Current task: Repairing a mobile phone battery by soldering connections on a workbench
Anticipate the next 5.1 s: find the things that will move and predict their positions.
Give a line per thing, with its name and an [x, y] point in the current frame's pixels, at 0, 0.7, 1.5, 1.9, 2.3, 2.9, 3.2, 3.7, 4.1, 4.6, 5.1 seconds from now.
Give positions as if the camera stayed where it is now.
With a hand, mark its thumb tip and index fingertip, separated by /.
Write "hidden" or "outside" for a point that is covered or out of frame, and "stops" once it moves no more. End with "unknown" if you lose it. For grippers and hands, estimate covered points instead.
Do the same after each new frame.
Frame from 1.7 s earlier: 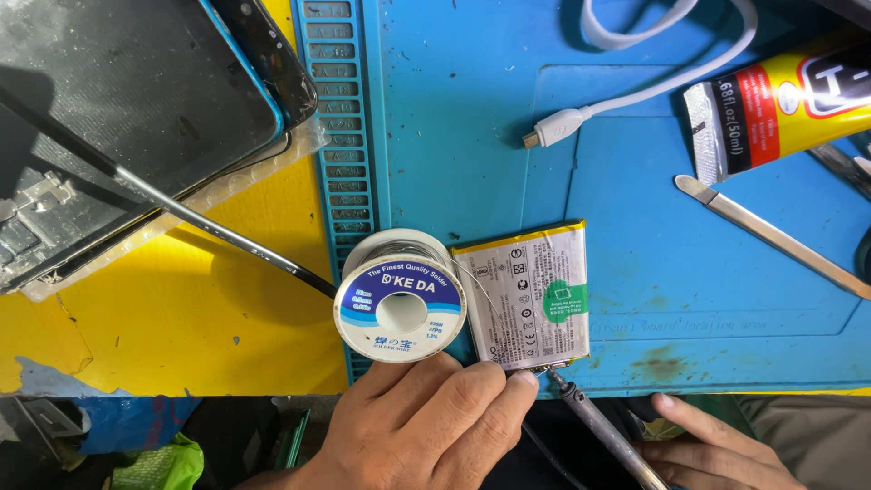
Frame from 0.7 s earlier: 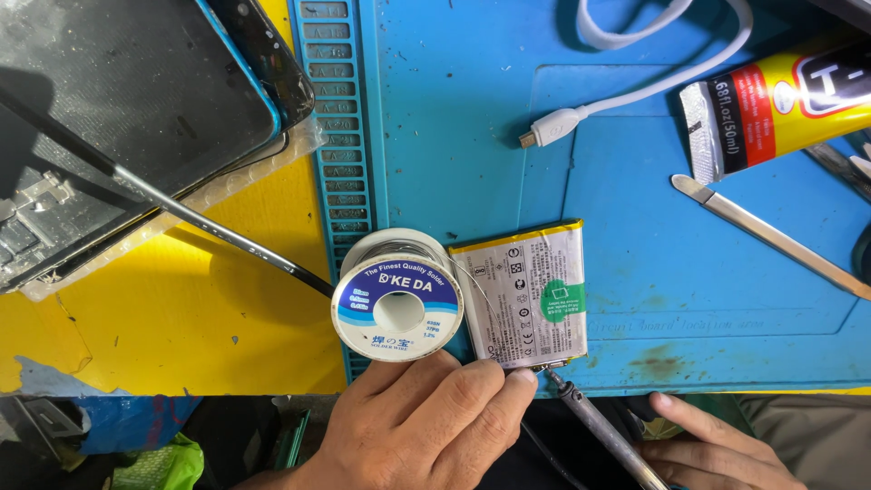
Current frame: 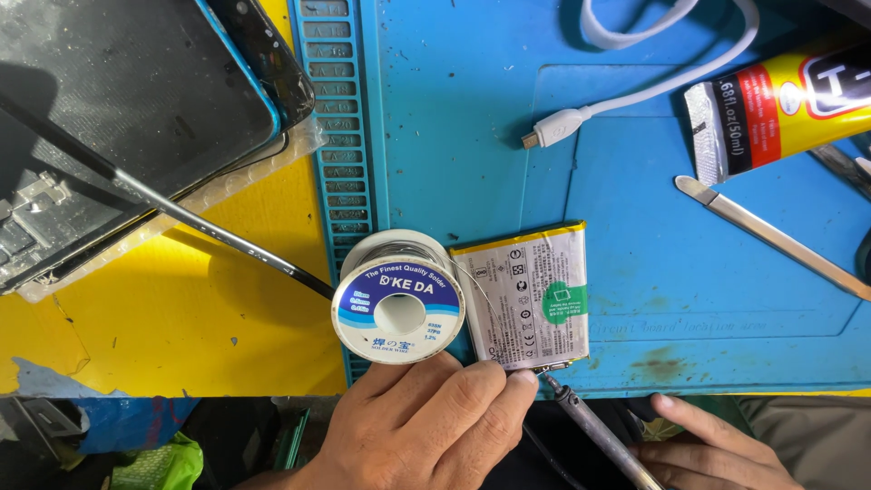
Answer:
silver phone battery with green sticker: [524, 299] [523, 300] [523, 300] [525, 300] [528, 318] stops
solder wire spool: [399, 302] [399, 303] [400, 302] [401, 303] [401, 296] outside outside outside stops
soldering iron with teal handle: [614, 448] [610, 447] [609, 446] [610, 449] [650, 425] [672, 335] [715, 238] hidden hidden outside outside
left hand: [528, 397]/[528, 388] [528, 398]/[524, 390] [527, 398]/[526, 388] [522, 400]/[524, 393] [455, 416]/[449, 419] unknown
right hand: [664, 482]/[640, 476] [650, 483]/[635, 485] [648, 483]/[633, 486] [651, 486]/[634, 486] [662, 460]/[635, 432] [672, 334]/[647, 288] [762, 248]/[711, 197] unknown

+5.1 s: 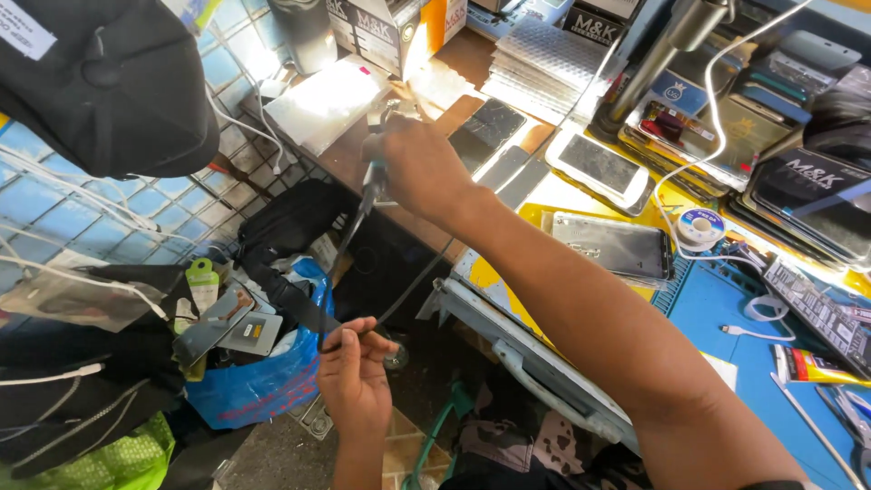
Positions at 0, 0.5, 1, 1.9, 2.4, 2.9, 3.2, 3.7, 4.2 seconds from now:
silver phone battery with green sticker: [723, 372] [723, 372] [723, 372] [726, 424] [833, 426] [809, 487] outside outside outside
soldering iron with teal handle: [374, 170] [367, 127] [410, 116] hidden hidden hidden hidden hidden hidden
left hand: [349, 335]/[364, 325] [337, 299]/[343, 290] [247, 276]/[248, 261] [730, 412]/[730, 412] [851, 416]/[826, 390] [804, 449]/[802, 462] [804, 452]/[811, 466] [825, 460]/[830, 464] [819, 435]/[815, 454]
right hand: [390, 170]/[377, 169] [384, 136]/[375, 114] [417, 271]/[408, 233] outside/[812, 488] [833, 465]/[817, 430] outside outside outside outside

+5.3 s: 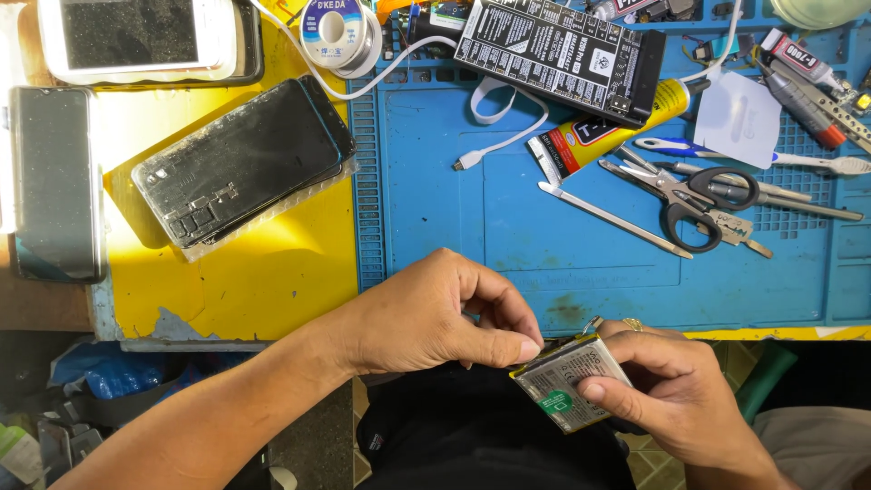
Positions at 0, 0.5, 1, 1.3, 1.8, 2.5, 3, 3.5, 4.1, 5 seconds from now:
silver phone battery with green sticker: [572, 381] [579, 357] [571, 394] [571, 402] [568, 407] [573, 398] [571, 393] [570, 392] [568, 386] [571, 395]
left hand: [537, 350]/[533, 352] [537, 318]/[538, 319] [542, 299]/[546, 307] [556, 347]/[559, 353] [547, 357]/[546, 362] [533, 366]/[547, 355] [509, 365]/[538, 354] [503, 362]/[509, 363] [515, 343]/[505, 352] [543, 353]/[551, 361]
right hand: [586, 387]/[584, 380] [588, 361]/[585, 354] [586, 398]/[586, 390] [580, 404]/[583, 400] [574, 408]/[570, 403] [567, 401]/[570, 396] [576, 400]/[582, 388] [574, 399]/[585, 394] [567, 393]/[578, 387] [577, 396]/[583, 392]

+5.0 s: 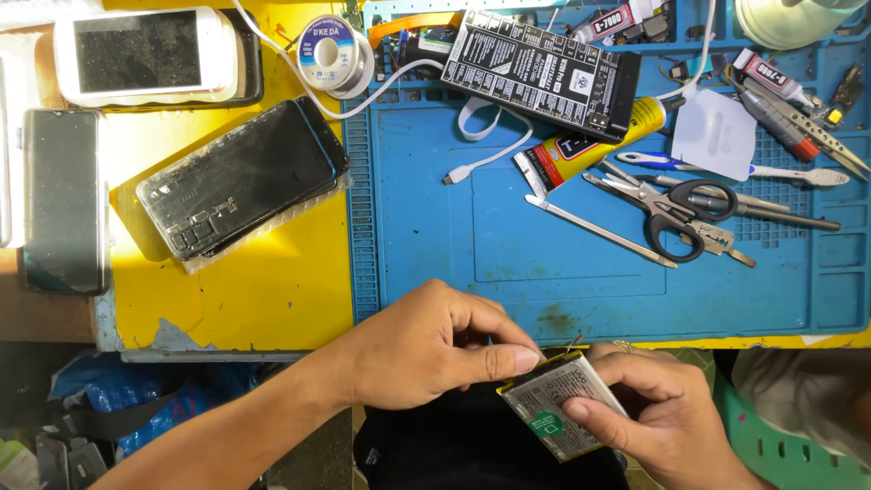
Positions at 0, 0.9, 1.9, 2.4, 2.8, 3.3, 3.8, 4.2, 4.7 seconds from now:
silver phone battery with green sticker: [562, 404] [569, 403] [578, 399] [580, 396] [573, 399] [571, 393] [578, 388] [576, 384] [626, 317]
black battery activation board: [540, 76] [540, 76] [540, 76] [540, 76] [540, 76] [540, 76] [540, 76] [540, 76] [560, 84]
left hand: [532, 361]/[541, 370] [536, 371]/[543, 369] [526, 366]/[530, 372] [533, 366]/[533, 370] [549, 363]/[560, 355] [539, 360]/[539, 359] [551, 351]/[558, 346] [548, 348]/[542, 345] [537, 140]/[573, 24]
right hand: [570, 405]/[576, 402] [570, 405]/[572, 396] [586, 392]/[588, 384] [585, 385]/[587, 382] [567, 394]/[577, 397] [559, 389]/[571, 395] [566, 385]/[579, 391] [572, 378]/[575, 379] [671, 307]/[623, 290]

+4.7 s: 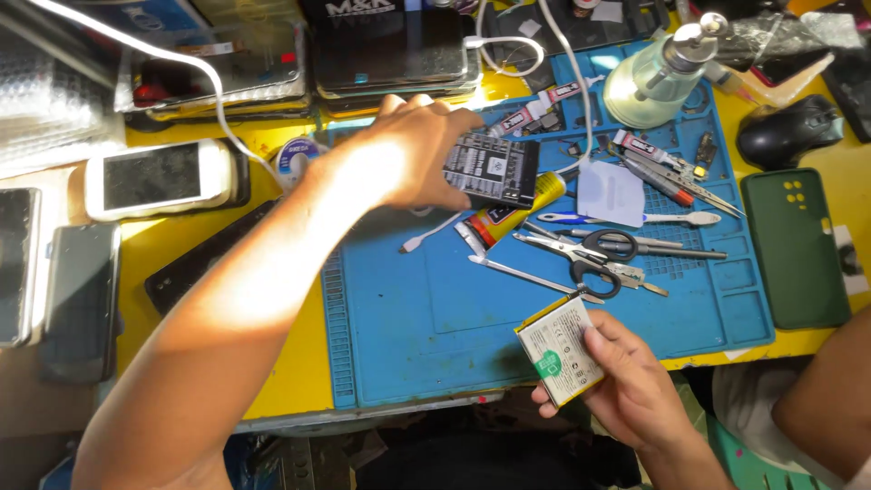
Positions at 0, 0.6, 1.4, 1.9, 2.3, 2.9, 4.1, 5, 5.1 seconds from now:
silver phone battery with green sticker: [562, 348] [573, 360] [544, 334] [550, 338] [533, 345] [542, 348] [544, 361] [536, 338] [537, 331]
black battery activation board: [476, 169] [454, 318] [447, 341] [449, 358] [437, 350] [422, 318] [429, 318] [463, 316] [448, 321]
left hand: [467, 210]/[482, 125] [459, 348]/[437, 266] [462, 376]/[468, 354] [429, 437]/[440, 335] [460, 346]/[473, 306] [487, 324]/[485, 317] [498, 337]/[509, 313] [492, 294]/[463, 311] [489, 286]/[459, 300]
right hand: [594, 335]/[558, 325] [595, 412]/[573, 333] [548, 387]/[559, 297] [518, 374]/[540, 311] [513, 360]/[527, 345] [536, 354]/[536, 349] [536, 371]/[546, 352] [535, 344]/[550, 322] [534, 335]/[552, 314]

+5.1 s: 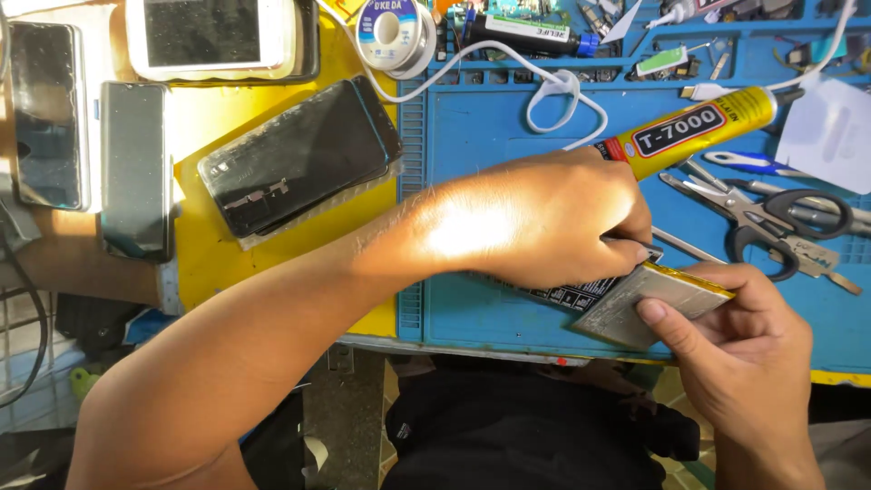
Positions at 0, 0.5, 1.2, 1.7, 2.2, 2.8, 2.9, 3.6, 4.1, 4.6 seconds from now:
silver phone battery with green sticker: [653, 305] [650, 320] [642, 280] [354, 109] outside outside outside outside outside outside
black battery activation board: [572, 290] [533, 322] [543, 349] [399, 249] [499, 127] [576, 49] [575, 54] [559, 62] [541, 59] [552, 68]
long white charging cable: [830, 50] [830, 50] [830, 50] outside outside outside outside outside outside outside
left hand: [629, 248]/[580, 258] [629, 266]/[614, 302] [606, 290]/[606, 298] [330, 164]/[353, 155] [376, 17]/[423, 59] outside outside outside outside outside
right hand: [649, 309]/[680, 288] [644, 317]/[668, 276] [623, 271]/[600, 190] [724, 81]/[719, 69] [729, 90]/[736, 74] [622, 219]/[632, 202] [620, 217]/[630, 201] [596, 219]/[611, 202] [791, 51]/[793, 109] [802, 40]/[801, 122]

